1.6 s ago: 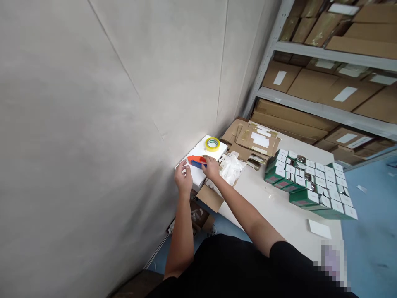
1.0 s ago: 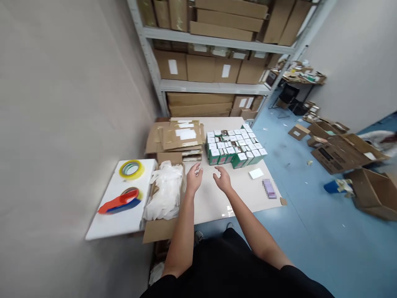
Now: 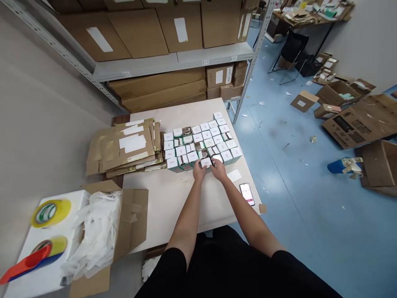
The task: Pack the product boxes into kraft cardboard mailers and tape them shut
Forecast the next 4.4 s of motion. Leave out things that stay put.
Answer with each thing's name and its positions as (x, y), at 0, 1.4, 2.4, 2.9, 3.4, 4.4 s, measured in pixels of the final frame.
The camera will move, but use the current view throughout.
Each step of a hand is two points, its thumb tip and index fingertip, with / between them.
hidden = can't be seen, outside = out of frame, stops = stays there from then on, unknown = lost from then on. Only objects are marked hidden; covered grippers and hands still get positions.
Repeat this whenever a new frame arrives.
green and white product box: (207, 164) (175, 204) (177, 205) (174, 206) (175, 208) (178, 212)
left hand: (206, 166)/(201, 161) (174, 211)/(171, 199) (170, 194)/(166, 191) (170, 204)/(172, 196) (176, 216)/(173, 201) (180, 219)/(177, 205)
right hand: (211, 166)/(210, 159) (177, 209)/(178, 202) (179, 212)/(178, 200) (177, 208)/(178, 200) (182, 201)/(182, 205) (177, 216)/(182, 206)

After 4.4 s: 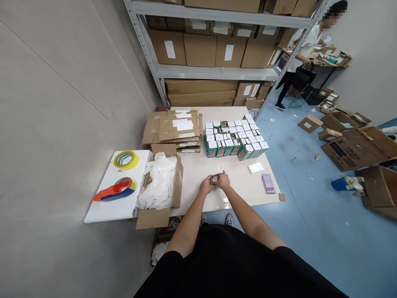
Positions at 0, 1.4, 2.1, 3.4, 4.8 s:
white bottle with metal lid: (215, 179) (220, 167) (226, 162) (224, 161) (224, 157)
left hand: (216, 186)/(213, 176) (225, 166)/(210, 147) (232, 156)/(204, 135) (231, 154)/(204, 136) (229, 151)/(204, 135)
right hand: (213, 184)/(216, 178) (220, 155)/(219, 143) (227, 175)/(229, 148) (223, 174)/(234, 147) (223, 172)/(231, 147)

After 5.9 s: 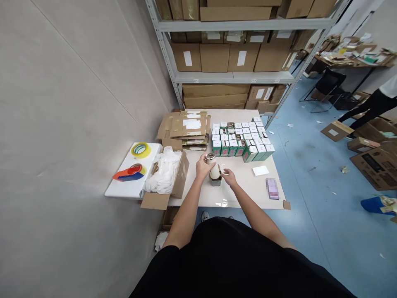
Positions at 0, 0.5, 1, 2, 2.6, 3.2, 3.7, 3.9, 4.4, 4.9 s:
green and white product box: (216, 179) (215, 179) (216, 178) (215, 180) (216, 179) (214, 175) (209, 167) stops
white bottle with metal lid: (213, 167) (214, 172) (216, 177) hidden hidden hidden hidden hidden hidden hidden
left hand: (215, 163)/(208, 154) (217, 175)/(211, 163) (215, 179)/(214, 176) (212, 180)/(214, 174) (212, 181)/(215, 176) (210, 178)/(213, 171) (205, 172)/(207, 163) (200, 166)/(200, 156) (152, 173)/(149, 166) (106, 210)/(100, 205)
right hand: (222, 174)/(223, 170) (220, 176)/(221, 179) (222, 177)/(223, 180) (220, 181)/(220, 175) (220, 182)/(218, 177) (217, 178)/(215, 172) (212, 174)/(211, 165) (210, 170)/(209, 163) (165, 173)/(161, 170) (137, 179)/(136, 178)

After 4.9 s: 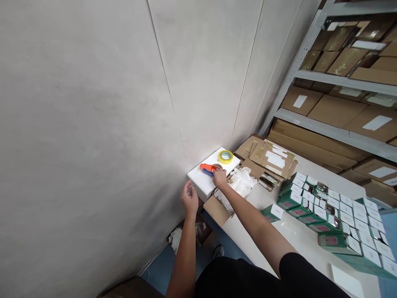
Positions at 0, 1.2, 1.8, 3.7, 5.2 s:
orange and blue tape dispenser: (210, 170) (319, 275) outside hidden hidden
kraft cardboard mailer with white labels: (274, 160) (274, 160) (274, 160) (270, 157) (301, 227)
left hand: (193, 187)/(191, 180) (303, 231)/(300, 222) (307, 232)/(305, 224) (256, 151)/(256, 150) (285, 218)/(277, 203)
right hand: (214, 176)/(212, 174) (317, 286)/(313, 280) (329, 286)/(326, 278) (263, 171)/(267, 164) (336, 258)/(336, 252)

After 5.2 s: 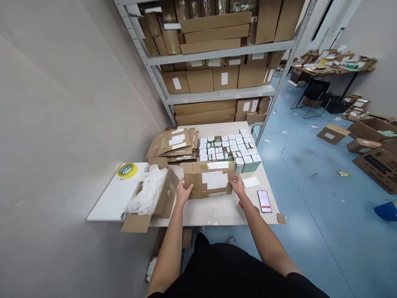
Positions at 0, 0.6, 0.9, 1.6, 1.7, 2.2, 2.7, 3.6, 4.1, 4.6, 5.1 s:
orange and blue tape dispenser: hidden (249, 210) (249, 210) (249, 210) (249, 210) (249, 210) (249, 210) (249, 210) (249, 208) (253, 211) (239, 205)
kraft cardboard mailer with white labels: (209, 180) (208, 196) (207, 197) (208, 196) (208, 197) (208, 197) (210, 198) (208, 197) (211, 199) (207, 202) (215, 199)
left hand: (192, 184)/(185, 178) (197, 203)/(187, 192) unknown
right hand: (231, 181)/(232, 176) (224, 199)/(227, 189) (221, 200)/(226, 190) (220, 206)/(223, 196) (221, 207)/(223, 197) (219, 202)/(222, 199) (220, 201)/(227, 193) (223, 199)/(228, 189) (248, 211)/(249, 210) (249, 214)/(250, 214) unknown

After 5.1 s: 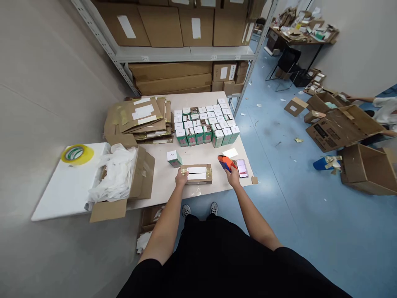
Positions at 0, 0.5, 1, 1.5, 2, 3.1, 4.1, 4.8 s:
orange and blue tape dispenser: (219, 175) (203, 171) (202, 172) (198, 173) (194, 174) (188, 175) (192, 173) (196, 173)
left hand: (188, 172)/(183, 168) (189, 173)/(181, 167) (194, 174)/(193, 168) (180, 164)/(182, 164) (177, 170)/(176, 172) (184, 173)/(183, 173) (183, 181)/(184, 170) (189, 179)/(186, 167)

